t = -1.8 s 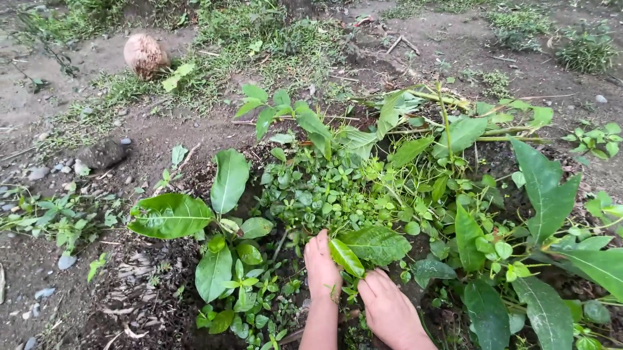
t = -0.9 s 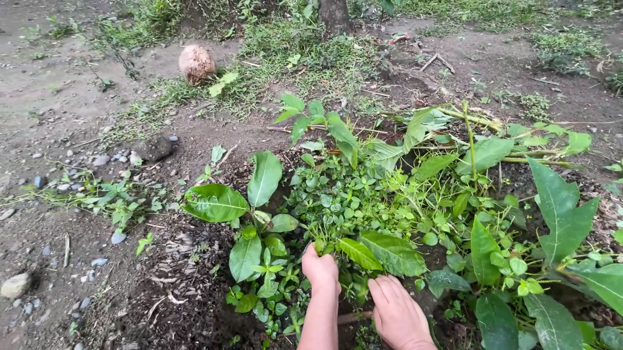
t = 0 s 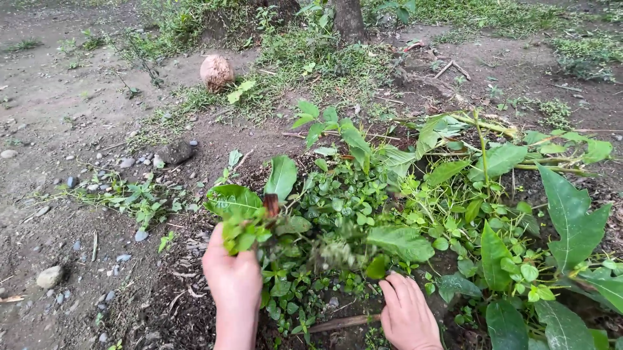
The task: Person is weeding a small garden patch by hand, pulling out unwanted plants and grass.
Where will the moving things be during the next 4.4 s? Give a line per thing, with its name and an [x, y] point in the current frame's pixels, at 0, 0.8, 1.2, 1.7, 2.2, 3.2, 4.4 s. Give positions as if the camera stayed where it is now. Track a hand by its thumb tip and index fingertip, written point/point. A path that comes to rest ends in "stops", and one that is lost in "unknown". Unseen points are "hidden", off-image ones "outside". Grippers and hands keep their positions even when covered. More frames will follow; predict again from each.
thin-stemmed weed tuft: hidden [359, 237] [354, 233] [340, 240] [335, 263] [325, 314] [279, 322]
left hand: [258, 245]/[264, 231] [379, 253]/[350, 245] [347, 254]/[345, 240] [335, 268]/[329, 249] [327, 306]/[328, 266] [318, 315]/[322, 310] [286, 305]/[288, 314]

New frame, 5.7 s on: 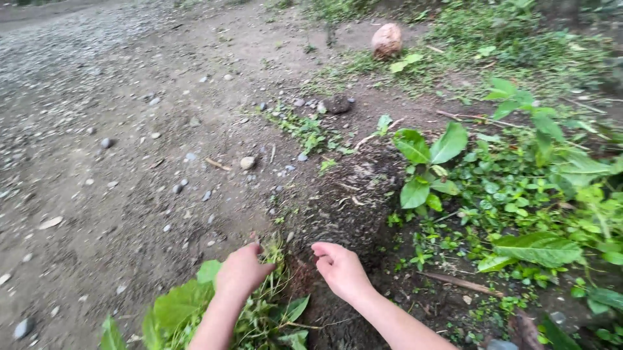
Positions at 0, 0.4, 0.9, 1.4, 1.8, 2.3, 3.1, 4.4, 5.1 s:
seedling with broad oval leaves: [427, 165] [427, 165] [503, 231] [495, 279] [483, 268] [294, 290] hidden hidden hidden
handful of tiny weed sprigs: hidden hidden [419, 180] [419, 180] [419, 180] [419, 180] [419, 180] [432, 220] [409, 248]
left hand: [278, 268]/[266, 256] [397, 223]/[401, 217] [429, 223]/[433, 223] [420, 235]/[419, 234] [450, 231]/[457, 230] [288, 224]/[291, 224] [395, 206]/[395, 174] [406, 196]/[386, 169] [399, 185]/[381, 165]
right hand: [322, 259]/[314, 247] [415, 225]/[393, 204] [457, 220]/[460, 221] [443, 258]/[439, 263] [476, 283]/[475, 280] [359, 258]/[352, 235] [421, 209]/[440, 199] [421, 214]/[418, 219] [390, 239]/[393, 237]

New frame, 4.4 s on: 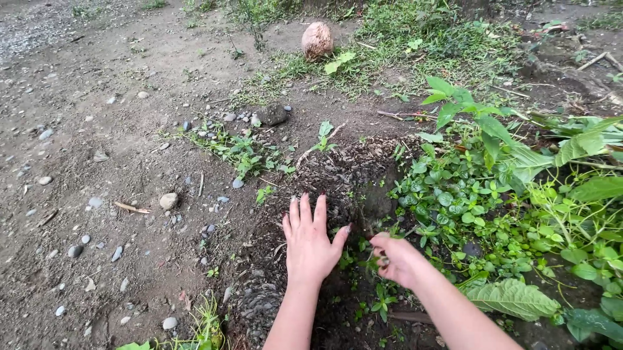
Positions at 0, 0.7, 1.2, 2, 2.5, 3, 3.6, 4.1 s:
wrinkled green leaf: [511, 298] [511, 298] [511, 298] [511, 298] [511, 298] [468, 251] [391, 219] [406, 196]
handful of tiny weed sprigs: [382, 251] [361, 289] [370, 296] [427, 303] [512, 280] [569, 284] [535, 285] [538, 288]
left hand: [348, 228]/[321, 197] [337, 218]/[314, 194] [336, 219]/[315, 195] [339, 218]/[318, 197] [432, 290]/[407, 250] [437, 277]/[442, 268] [417, 238]/[390, 219] [424, 215]/[409, 194]
right hand: [370, 239]/[368, 245] [340, 274]/[344, 271] [355, 268]/[364, 271] [418, 300]/[424, 303] [502, 278]/[510, 280] [544, 273]/[542, 287] [518, 275]/[520, 282] [520, 284]/[528, 293]

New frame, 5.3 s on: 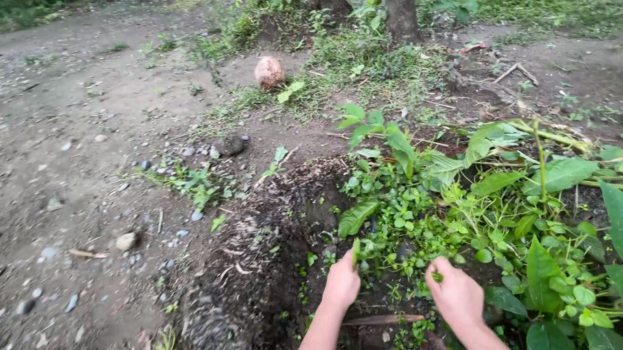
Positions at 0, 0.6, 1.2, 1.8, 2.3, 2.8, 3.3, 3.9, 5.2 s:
wrinkled green leaf: [357, 218] [357, 218] [357, 218] [357, 218] [357, 218] [357, 218] [357, 218] [357, 218] [369, 208]
handful of tiny weed sprigs: [436, 276] outside hidden hidden hidden hidden hidden hidden hidden
bunch of small-leaved weeds: hidden hidden hidden [439, 229] [439, 229] [433, 226] [466, 198] [446, 161] [398, 186]
left hand: [349, 268]/[352, 246] outside outside/[216, 340] [399, 298]/[401, 271] [429, 252]/[422, 251] [411, 276]/[382, 252] [407, 278]/[378, 250] [407, 278]/[379, 251] [418, 289]/[386, 260]
right hand: [429, 267]/[427, 273] outside outside/[235, 338] [430, 304]/[420, 272] [423, 281]/[433, 231] [421, 259]/[423, 240] [454, 219]/[455, 217] [444, 177]/[444, 183] [402, 226]/[398, 203]

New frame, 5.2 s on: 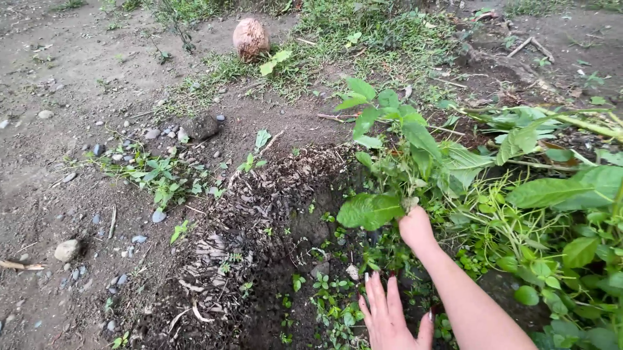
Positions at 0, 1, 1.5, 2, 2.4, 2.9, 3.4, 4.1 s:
wrinkled green leaf: [370, 210] [396, 257] [365, 281] [322, 315] stops
bunch of small-leaved weeds: [407, 185] [440, 227] [298, 272] outside outside outside hidden hidden
left hand: [430, 314]/[392, 277] [421, 308]/[384, 278] [320, 312]/[307, 283] outside outside outside outside outside/[574, 330]
right hand: [409, 232]/[404, 204] [436, 267]/[429, 256] [307, 335]/[303, 292] outside outside outside outside/[515, 337] outside

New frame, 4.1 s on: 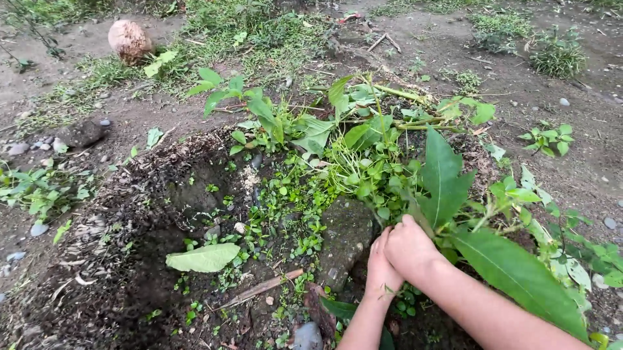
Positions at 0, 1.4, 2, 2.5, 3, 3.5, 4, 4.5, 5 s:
tall weed with large lobed leaves: [440, 214] [245, 212] outside outside outside hidden hidden hidden hidden
bunch of stringy weeds: hidden hidden hidden hidden [402, 214] [402, 214] [411, 196] [368, 192] [337, 180]
left hand: [403, 253]/[387, 227] [241, 258]/[232, 241] outside outside [245, 285]/[236, 273] [408, 268]/[378, 229] [424, 220]/[395, 198] [392, 213]/[397, 213] [350, 208]/[350, 200]
right hand: [402, 255]/[400, 247] [283, 293]/[256, 290] outside outside [299, 286]/[288, 267] [414, 214]/[396, 194] [414, 196]/[410, 172] [427, 185]/[428, 162] [411, 248]/[401, 230]

